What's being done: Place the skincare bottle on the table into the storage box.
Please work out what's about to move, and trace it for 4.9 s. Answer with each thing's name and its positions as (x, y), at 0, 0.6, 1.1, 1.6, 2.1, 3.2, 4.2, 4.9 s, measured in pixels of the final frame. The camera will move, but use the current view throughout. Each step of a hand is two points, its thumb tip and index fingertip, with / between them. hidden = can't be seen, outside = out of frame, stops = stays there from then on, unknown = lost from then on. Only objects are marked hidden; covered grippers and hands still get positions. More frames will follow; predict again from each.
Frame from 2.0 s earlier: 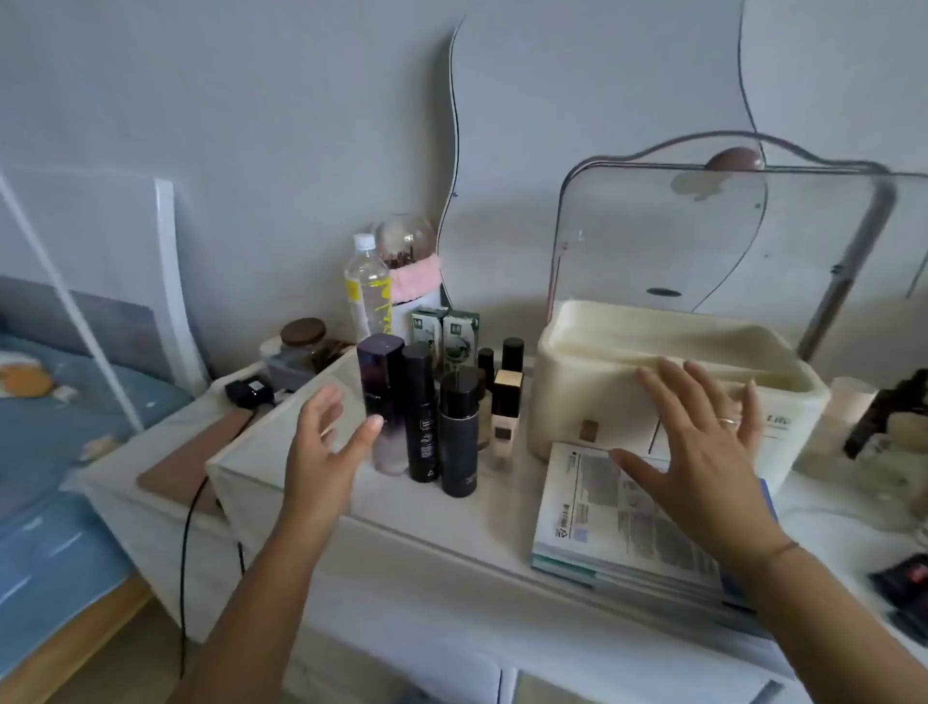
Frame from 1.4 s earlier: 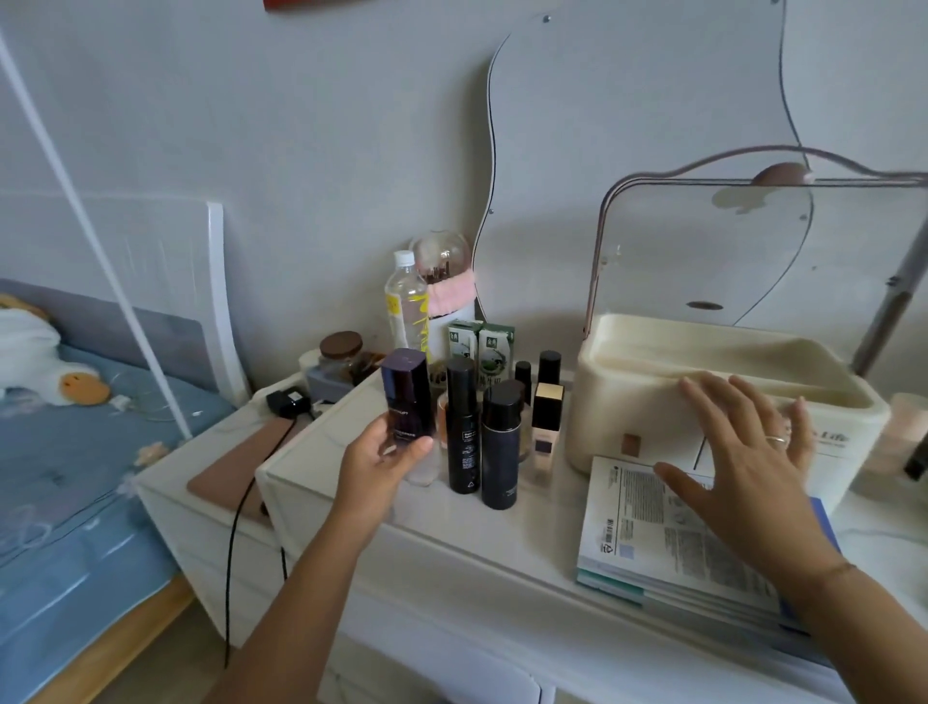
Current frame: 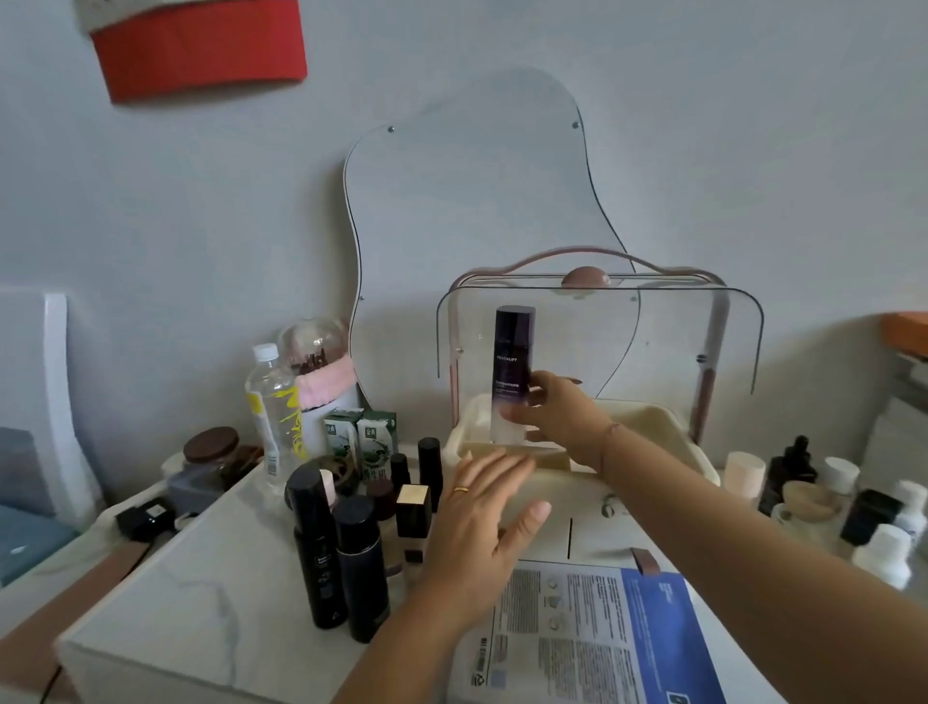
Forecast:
slim black spray bottle: (316, 549) (316, 549) (316, 549) (321, 544) (415, 472) (532, 371) stops
wide matte black bottle: (362, 569) (362, 569) (362, 569) (362, 569) (362, 569) (362, 569) (364, 560) (567, 411)
left hand: (546, 494)/(534, 449) (545, 498)/(537, 448) (434, 495)/(425, 455) (338, 571)/(330, 549) (440, 536)/(421, 476) (539, 484)/(528, 448) (390, 595)/(373, 558) (575, 458)/(555, 403)
right hand: (501, 411)/(509, 389) (492, 407)/(504, 383) (509, 452)/(520, 409) (597, 516)/(604, 471) (492, 592)/(497, 476) (522, 409)/(534, 389) (595, 495)/(610, 484) (545, 438)/(548, 398)

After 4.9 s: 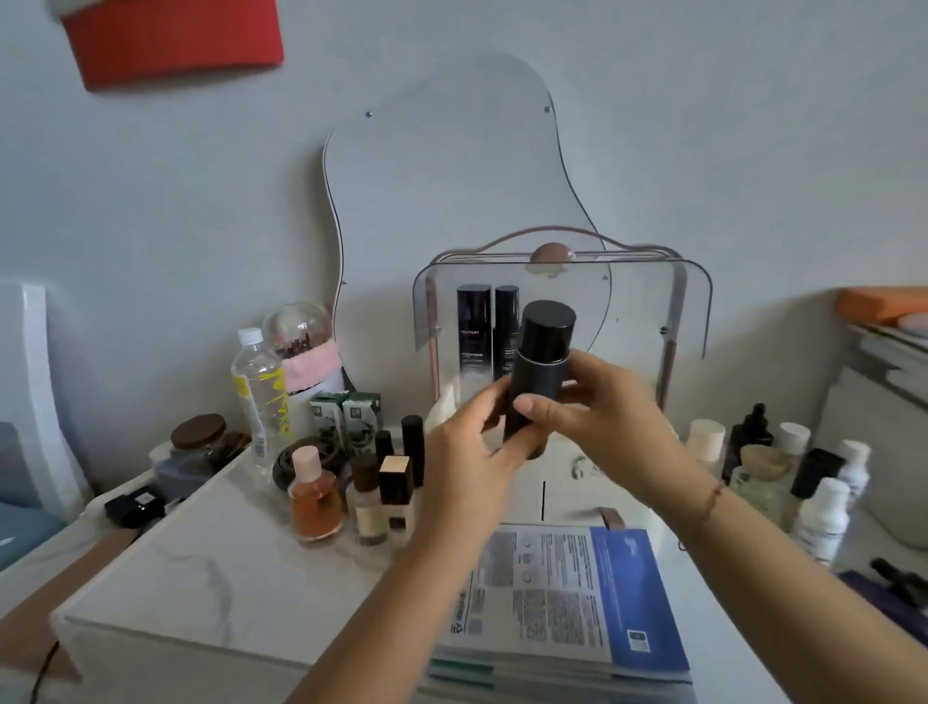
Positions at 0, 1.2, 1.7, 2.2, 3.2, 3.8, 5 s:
wide matte black bottle: (536, 377) (536, 358) stops
foundation bottle with black and gold cap: (395, 499) (395, 499) (395, 499) (486, 457) (567, 363) stops
left hand: (544, 420)/(526, 370) (490, 476)/(469, 437) (418, 507)/(386, 487) (488, 479)/(479, 434) (513, 438)/(523, 421) stops
right hand: (515, 401)/(518, 365) (529, 380)/(563, 349) (531, 541)/(534, 512) (489, 506)/(484, 454) (570, 373)/(569, 368) (614, 389)/(607, 362) (682, 450)/(699, 455)

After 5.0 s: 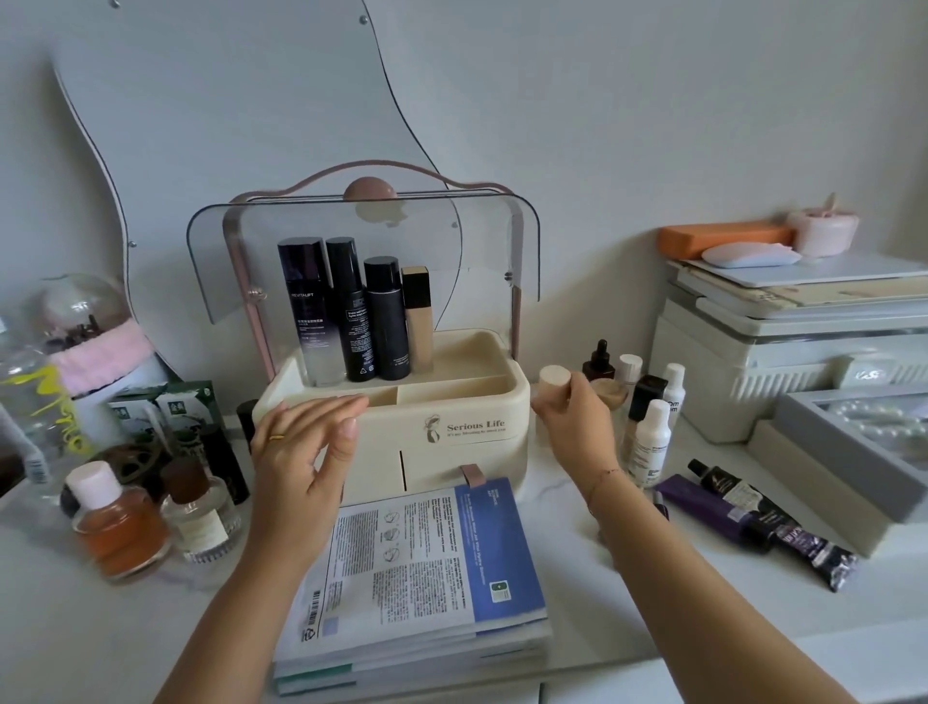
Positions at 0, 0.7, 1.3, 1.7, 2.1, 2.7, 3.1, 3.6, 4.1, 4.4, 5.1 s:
peach bottle with pale cap: (551, 395) (448, 315) stops
short foundation bottle with black cap: (642, 411) (642, 411) (642, 411) (642, 411) (642, 411) (641, 406) (657, 373) (592, 296) (456, 326) (466, 312) (466, 317)
right hand: (537, 395)/(552, 397) (442, 296)/(454, 287) (459, 323)/(458, 326) (500, 368)/(503, 331) (686, 408)/(701, 384) (633, 396)/(641, 377) (640, 364)/(656, 342) (580, 291)/(607, 224) (446, 315)/(447, 293) (482, 301)/(473, 296) (464, 345)/(459, 335)

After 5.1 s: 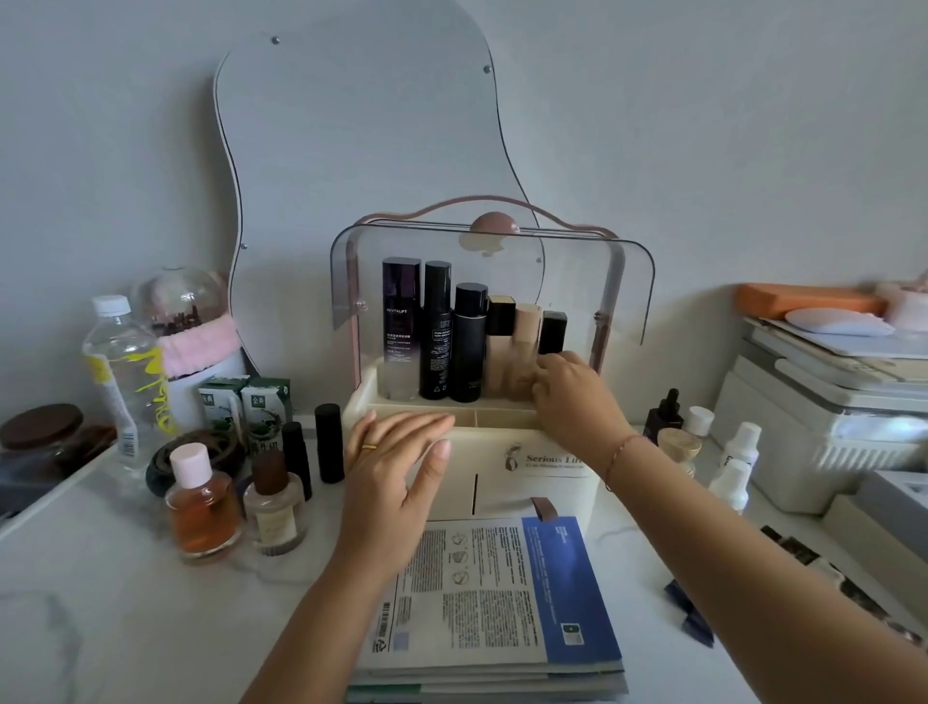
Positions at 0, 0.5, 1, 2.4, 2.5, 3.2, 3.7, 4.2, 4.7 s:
orange bottle with pink cap: (202, 507) (202, 507) (200, 503) (416, 353) (419, 351) (406, 362) stops
clear bottle with brown cap: (274, 507) (274, 507) (274, 507) (274, 507) (274, 507) (274, 507) (272, 492) (294, 445) (471, 336)
left hand: (446, 436)/(456, 415) (430, 435)/(435, 415) (230, 500)/(193, 473) (408, 447)/(390, 407) (405, 448)/(391, 407) (403, 450)/(389, 405) (314, 495)/(256, 466) (332, 453)/(290, 412) (465, 366)/(437, 336)
right hand: (543, 377)/(536, 366) (486, 454)/(493, 430) (480, 468)/(493, 429) (394, 384)/(416, 346) (395, 379)/(415, 352) (379, 387)/(423, 362) (417, 380)/(449, 344) (388, 471)/(393, 385) (443, 380)/(454, 333)

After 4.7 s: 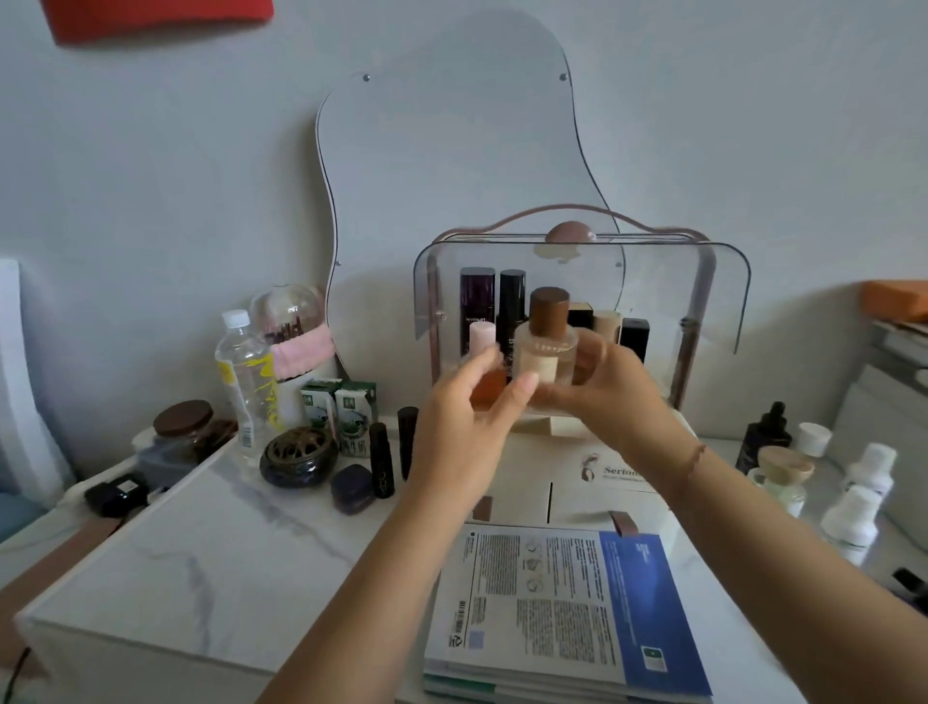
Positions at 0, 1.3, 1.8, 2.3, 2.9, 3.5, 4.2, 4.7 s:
clear bottle with brown cap: (545, 345) (531, 378) stops
round glass bottle with wooden cap: (779, 480) (779, 480) (779, 480) (766, 494) (718, 504) (690, 399) (580, 379) (579, 380)
left hand: (539, 375)/(512, 344) (499, 438)/(503, 417) (501, 434)/(504, 420) (500, 437)/(502, 417) (500, 439)/(505, 418) (502, 436)/(507, 417) (499, 435)/(507, 416) (497, 436)/(502, 422)
right hand: (517, 388)/(529, 342) (810, 507)/(878, 480) (773, 466)/(803, 441) (741, 490)/(756, 473) (684, 494)/(718, 470) (626, 427)/(674, 368) (563, 392)/(586, 362) (583, 388)/(596, 366)

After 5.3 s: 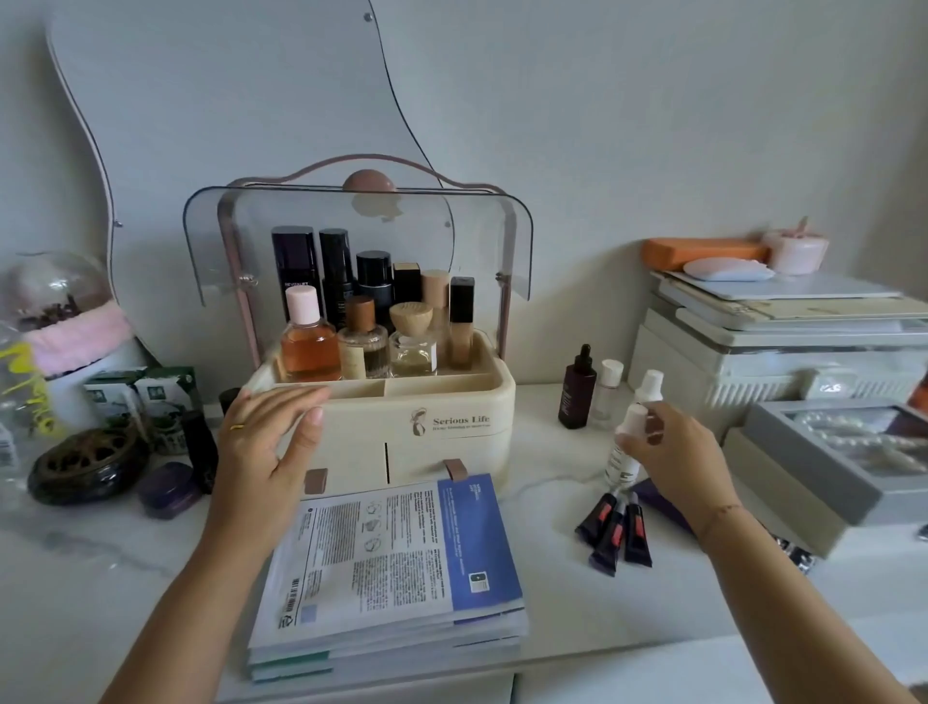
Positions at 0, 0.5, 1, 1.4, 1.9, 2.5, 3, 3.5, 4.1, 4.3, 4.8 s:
small white spray bottle: (626, 447) (569, 346) (480, 336) (451, 335) stops
small white bottle with black lettering: (648, 395) (648, 395) (648, 395) (648, 395) (648, 395) (642, 407) (499, 321) (463, 333) stops
left hand: (320, 407)/(331, 393) (320, 409)/(331, 389) (319, 405)/(333, 385) (317, 405)/(332, 384) (316, 405)/(332, 383) (317, 402)/(329, 390) (317, 404)/(330, 388) (316, 405)/(332, 385) (315, 405)/(332, 385) (320, 403)/(332, 381) (217, 431)/(180, 395)
right hand: (618, 435)/(634, 414) (579, 330)/(594, 315) (483, 338)/(497, 315) (462, 303)/(463, 308) (477, 330)/(480, 315) (629, 392)/(651, 386) (481, 331)/(495, 300) (460, 321)/(459, 284) (465, 333)/(462, 299) (396, 403)/(388, 373) (388, 448)/(391, 401)

